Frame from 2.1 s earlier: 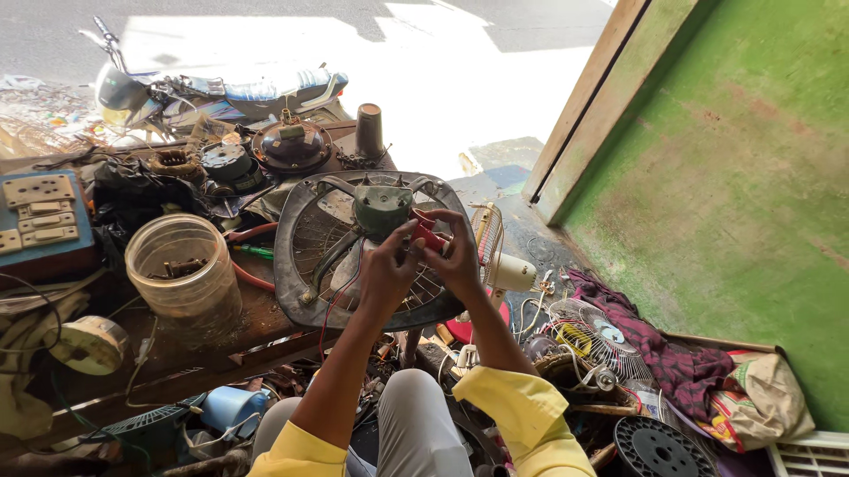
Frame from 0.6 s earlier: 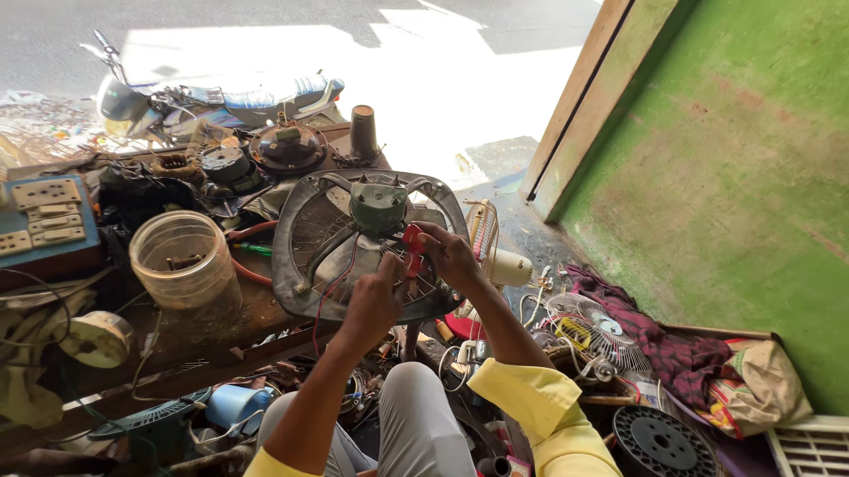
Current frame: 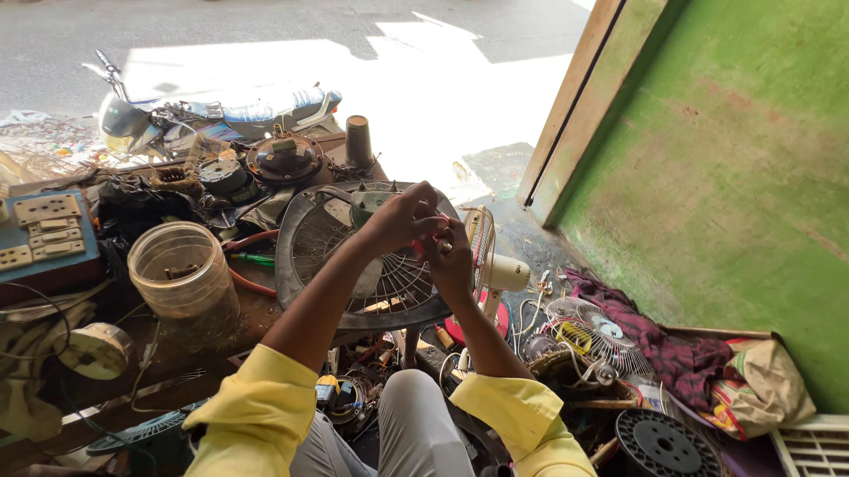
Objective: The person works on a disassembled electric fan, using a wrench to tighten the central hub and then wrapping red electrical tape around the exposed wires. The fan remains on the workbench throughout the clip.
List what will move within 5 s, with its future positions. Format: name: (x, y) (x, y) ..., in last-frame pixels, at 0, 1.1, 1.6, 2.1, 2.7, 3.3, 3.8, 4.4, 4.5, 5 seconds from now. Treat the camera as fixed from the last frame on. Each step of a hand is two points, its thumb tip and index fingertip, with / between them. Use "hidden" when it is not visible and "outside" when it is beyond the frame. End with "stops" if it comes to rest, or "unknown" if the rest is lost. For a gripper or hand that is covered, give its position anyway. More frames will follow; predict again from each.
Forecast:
red electrical tape roll: (424, 238) (430, 248) (420, 264) (415, 241) (430, 240) (429, 251) (423, 245) (416, 252) (417, 253) (426, 262)
left hand: (442, 222)/(431, 206) (421, 251)/(423, 239) (418, 251)/(426, 234) (419, 283)/(401, 262) (445, 246)/(441, 226) (435, 221)/(429, 220) (403, 254)/(426, 235) (409, 260)/(429, 225) (409, 260)/(431, 226) (410, 270)/(428, 255)
right hand: (421, 235)/(436, 216) (439, 228)/(426, 239) (417, 292)/(420, 273) (419, 283)/(423, 271) (415, 262)/(419, 252) (417, 253)/(435, 230) (410, 264)/(435, 236) (421, 274)/(420, 255) stops

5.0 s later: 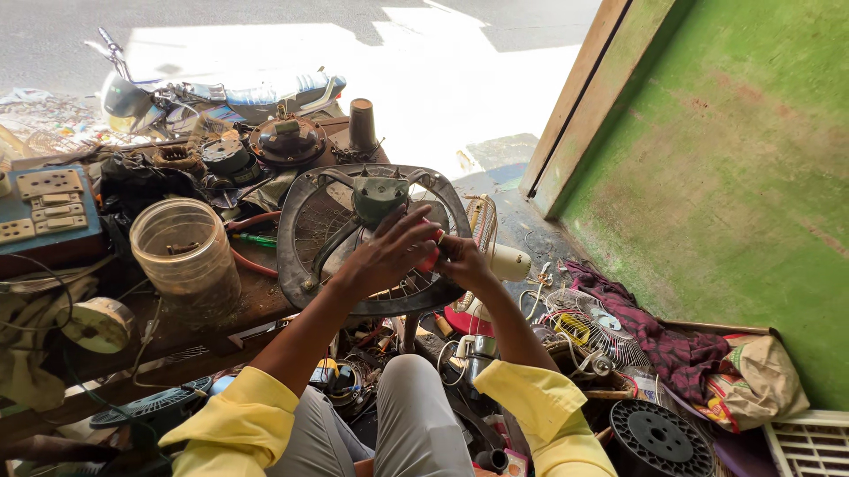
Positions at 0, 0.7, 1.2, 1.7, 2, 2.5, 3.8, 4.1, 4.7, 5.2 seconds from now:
red electrical tape roll: (430, 253) (444, 233) (436, 231) (434, 235) (433, 242) (431, 244) (431, 234) (427, 244) (403, 293) (363, 373)
left hand: (414, 259)/(433, 245) (436, 245)/(438, 216) (444, 220)/(433, 183) (430, 262)/(448, 220) (421, 268)/(439, 233) (429, 249)/(432, 229) (421, 229)/(423, 223) (429, 224)/(429, 224) (433, 218)/(435, 218) (427, 216)/(430, 221)
right hand: (428, 263)/(424, 247) (428, 264)/(426, 250) (422, 247)/(446, 210) (417, 248)/(435, 223) (419, 266)/(430, 238) (412, 273)/(425, 248) (424, 234)/(419, 239) (436, 232)/(422, 240) (436, 226)/(425, 233) (355, 366)/(352, 353)

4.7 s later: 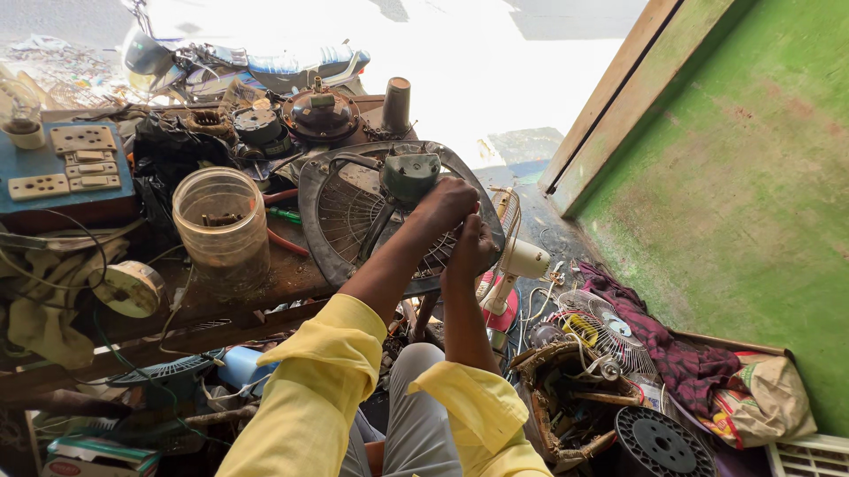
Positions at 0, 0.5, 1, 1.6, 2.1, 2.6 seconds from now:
red electrical tape roll: (441, 286) (410, 366) (427, 379) (448, 325) (461, 270) (465, 270)
left hand: (465, 210)/(467, 210) (460, 207)/(463, 213) (461, 206)/(472, 186) (446, 217)/(449, 218) (455, 213)/(485, 187) (469, 203)/(483, 193)
right hand: (472, 218)/(459, 225) (402, 358)/(400, 344) (407, 368)/(412, 360) (429, 313)/(447, 304) (439, 269)/(460, 252) (445, 271)/(469, 253)

